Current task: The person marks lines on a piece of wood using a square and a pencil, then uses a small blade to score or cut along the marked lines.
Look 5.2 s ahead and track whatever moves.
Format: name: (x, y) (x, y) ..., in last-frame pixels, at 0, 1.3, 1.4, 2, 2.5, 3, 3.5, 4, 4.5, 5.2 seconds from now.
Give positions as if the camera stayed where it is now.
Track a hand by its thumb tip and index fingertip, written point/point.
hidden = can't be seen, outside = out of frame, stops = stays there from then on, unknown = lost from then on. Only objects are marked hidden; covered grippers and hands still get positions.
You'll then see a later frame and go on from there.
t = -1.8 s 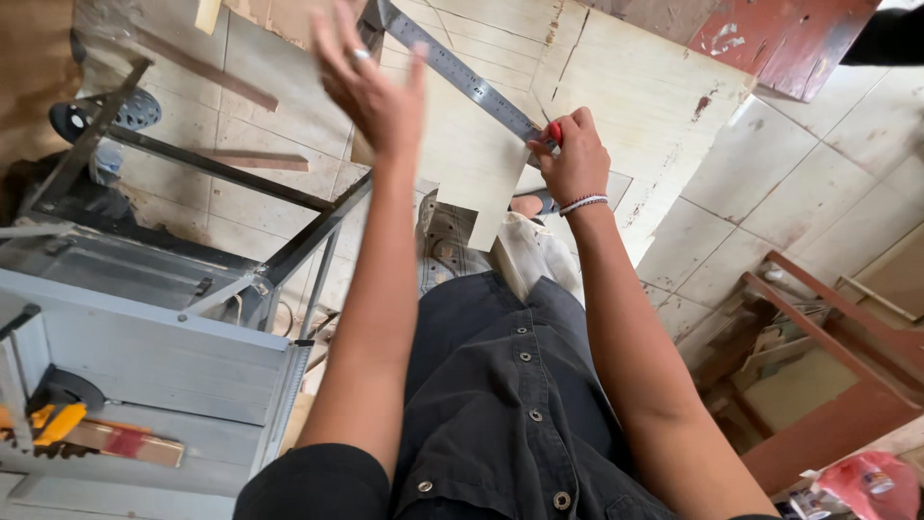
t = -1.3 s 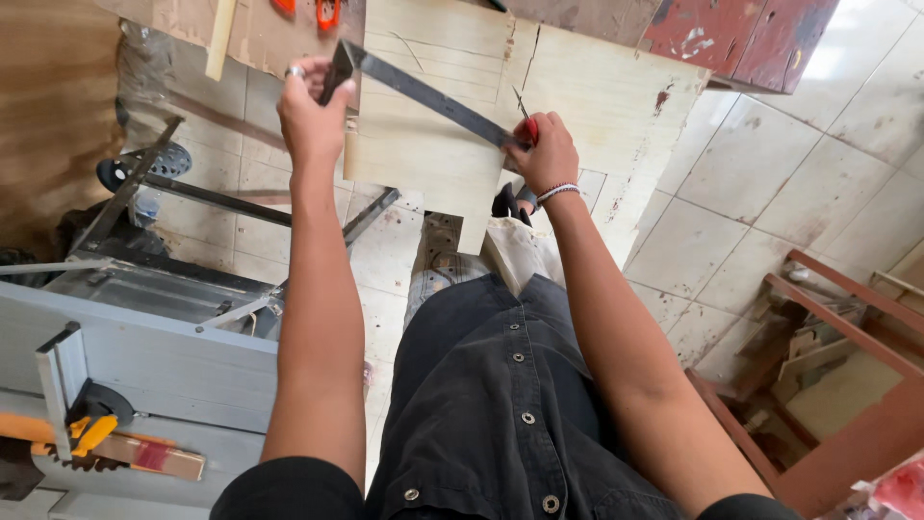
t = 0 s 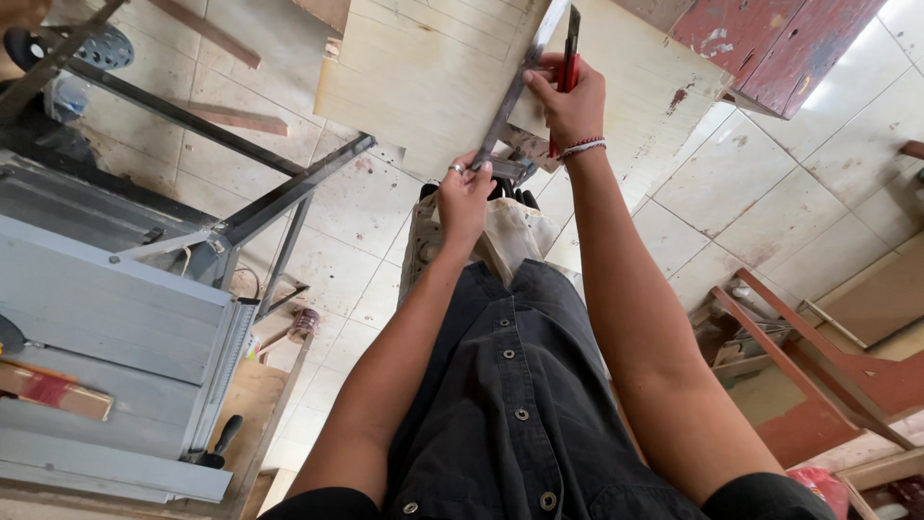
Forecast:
metal try square: (520, 79) (514, 73) (514, 69) (516, 70) (516, 70) (515, 68) (512, 70) (514, 72) (528, 37) (532, 27)
red utility knife: (569, 69) (566, 41) (568, 39) (573, 35) (575, 34) (575, 37) (571, 41) (571, 42) (577, 33) (578, 33)
left hand: (489, 166)/(484, 154) (505, 172)/(499, 124) (506, 170)/(501, 125) (516, 157)/(507, 118) (517, 154)/(502, 110) (513, 155)/(500, 111) (500, 148)/(497, 110) (499, 148)/(495, 117) (503, 140)/(497, 111) (497, 151)/(496, 111)
right hand: (525, 74)/(536, 65) (521, 56)/(539, 61) (521, 57)/(539, 59) (524, 45)/(549, 45) (522, 38)/(542, 37) (538, 39)/(542, 38) (525, 40)/(547, 44) (526, 41)/(543, 45) (525, 38)/(541, 41) (523, 40)/(544, 37)

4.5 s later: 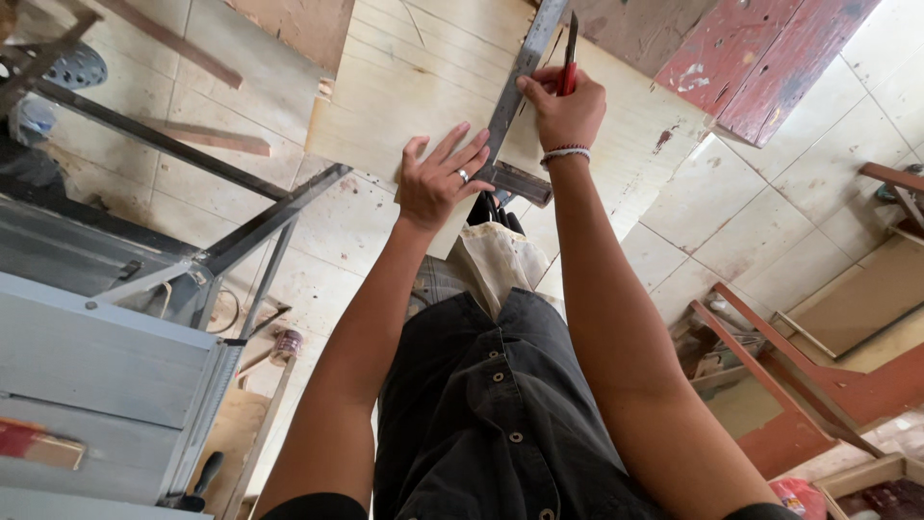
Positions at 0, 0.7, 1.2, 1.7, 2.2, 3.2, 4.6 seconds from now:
metal try square: (520, 78) (524, 68) (527, 58) (531, 59) (528, 63) (524, 64) (516, 83)
red utility knife: (567, 75) (568, 75) (568, 67) (571, 70) (576, 68) (572, 64) (559, 11)
left hand: (495, 176)/(490, 149) (489, 187)/(488, 147) (489, 182)/(493, 140) (494, 184)/(492, 146) (498, 179)/(492, 144) (542, 175)/(514, 116) (571, 152)/(518, 104)
right hand: (516, 78)/(532, 82) (515, 80)/(535, 77) (524, 71)/(540, 72) (521, 78)/(539, 77) (529, 70)/(541, 69) (529, 74)/(536, 69) (520, 69)/(532, 60)

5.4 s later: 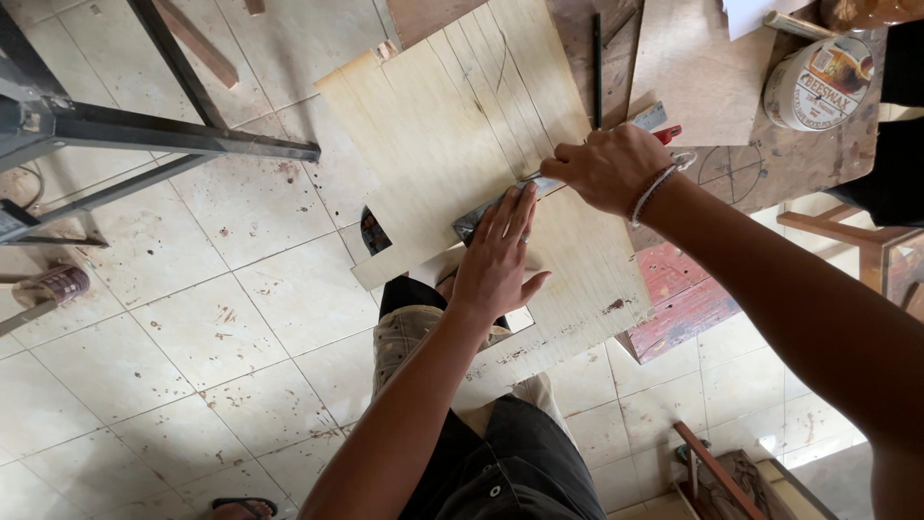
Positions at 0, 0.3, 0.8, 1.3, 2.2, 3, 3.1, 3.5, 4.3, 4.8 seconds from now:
red utility knife: (614, 153) (642, 138) (672, 130) (606, 153) (646, 140) (620, 152) (613, 149) (607, 151) (612, 152) (626, 144)
right hand: (567, 168)/(564, 175) (593, 151)/(594, 159) (618, 143)/(609, 132) (557, 168)/(566, 176) (598, 153)/(601, 154) (554, 178)/(570, 171) (545, 181)/(563, 171) (541, 182)/(555, 173) (549, 177)/(562, 174) (568, 168)/(574, 161)

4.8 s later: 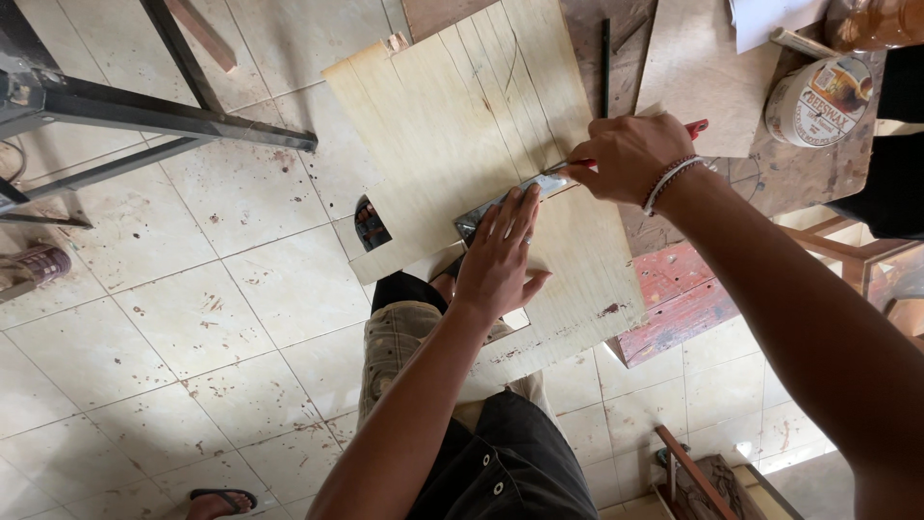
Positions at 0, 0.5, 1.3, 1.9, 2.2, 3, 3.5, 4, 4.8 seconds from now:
metal try square: (546, 182) (544, 180) (562, 174) (565, 181) (593, 201) (674, 112) (670, 146) stops
red utility knife: (630, 149) (660, 134) (617, 167) (623, 175) (631, 224) (687, 118) (661, 307) outside outside
large notched plywood sheet: (495, 191) (495, 191) (495, 191) (491, 199) (483, 202) (460, 189) (471, 225) (387, 325) outside
left hand: (545, 275)/(536, 202) (543, 275)/(535, 202) (537, 248)/(532, 207) (410, 208)/(388, 196) (410, 203)/(400, 197) (371, 224)/(365, 216) (345, 252)/(339, 211) outside/(354, 409) outside
right hand: (571, 170)/(577, 163) (591, 158)/(598, 142) (559, 165)/(606, 177) (572, 164)/(605, 180) (636, 191)/(640, 200) (662, 97)/(666, 126) (597, 303)/(635, 334) (455, 492)/(470, 501) outside

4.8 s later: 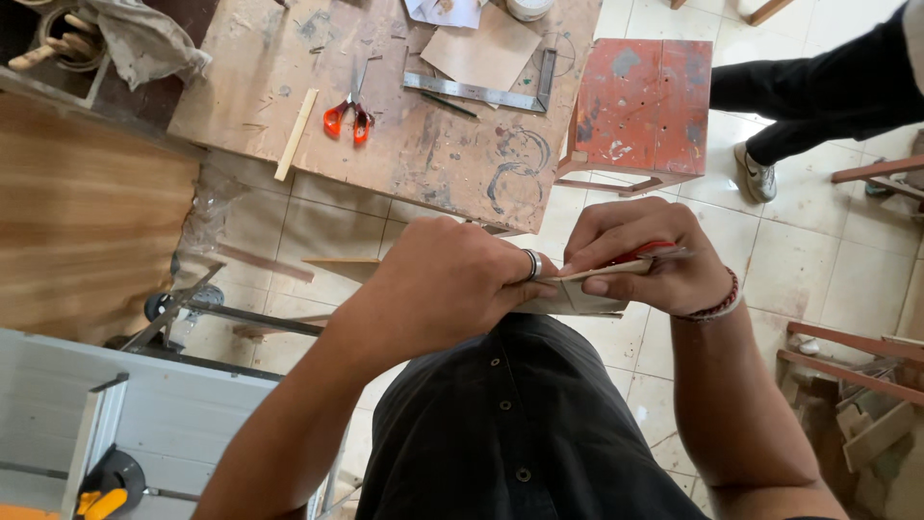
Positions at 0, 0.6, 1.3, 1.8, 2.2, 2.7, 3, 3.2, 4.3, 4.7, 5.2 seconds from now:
red utility knife: (642, 253) (645, 236) (624, 283) (522, 110) (593, 97) (706, 142) (696, 172) (674, 165) (605, 173) (797, 187) (768, 271)
large notched plywood sheet: (534, 293) (546, 298) (465, 284) (448, 291) (464, 297) (561, 237) (610, 272) (581, 269) (558, 272) (521, 192) (566, 141)
small plywood strip: (606, 272) (613, 266) (558, 244) (508, 139) (487, 145) (487, 145) (487, 145) (487, 145) (487, 145) (487, 145) hidden
left hand: (547, 288)/(492, 293) (562, 282)/(490, 279) (479, 223)/(460, 220) (412, 247)/(400, 261) (385, 274)/(382, 284) (441, 221)/(451, 218) (448, 227)/(457, 231) (531, 237)/(499, 175) (546, 236)/(499, 242) (490, 178)/(468, 190) (541, 203)/(476, 241)
right hand: (583, 286)/(567, 274) (610, 277)/(604, 263) (558, 258)/(564, 253) (504, 123)/(513, 125) (547, 115)/(550, 106) (658, 200)/(642, 177) (661, 229)/(647, 228) (643, 222)/(622, 221) (582, 223)/(561, 207) (714, 145)/(728, 180) (721, 219)/(735, 235)

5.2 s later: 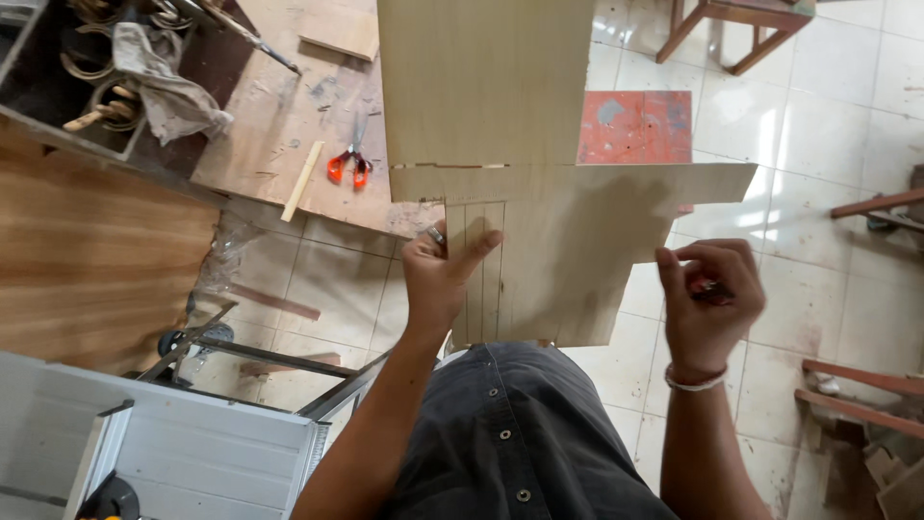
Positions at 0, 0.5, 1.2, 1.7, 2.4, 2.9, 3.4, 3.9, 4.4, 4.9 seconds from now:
red utility knife: (707, 292) (659, 308) (647, 298) (612, 294) (620, 283) (623, 286) (618, 303) (616, 311) (625, 309) (678, 290)
large notched plywood sheet: (520, 181) (517, 233) (510, 221) (501, 203) (503, 199) (511, 202) (508, 212) (505, 224) (496, 223) (516, 238)
left hand: (499, 234)/(442, 269) (492, 272)/(483, 285) (497, 303)/(487, 319) (480, 293)/(475, 307) (487, 291)/(485, 306) (496, 290)/(497, 303) (483, 272)/(474, 300) (482, 288)/(474, 304) (478, 249)/(473, 269) (496, 277)/(474, 298)
right hand: (663, 246)/(677, 260) (621, 311)/(629, 302) (607, 287)/(613, 292) (563, 289)/(569, 284) (574, 286)/(577, 279) (576, 284)/(579, 275) (567, 302)/(574, 294) (568, 313)/(575, 300) (575, 319)/(583, 310) (634, 309)/(639, 279)

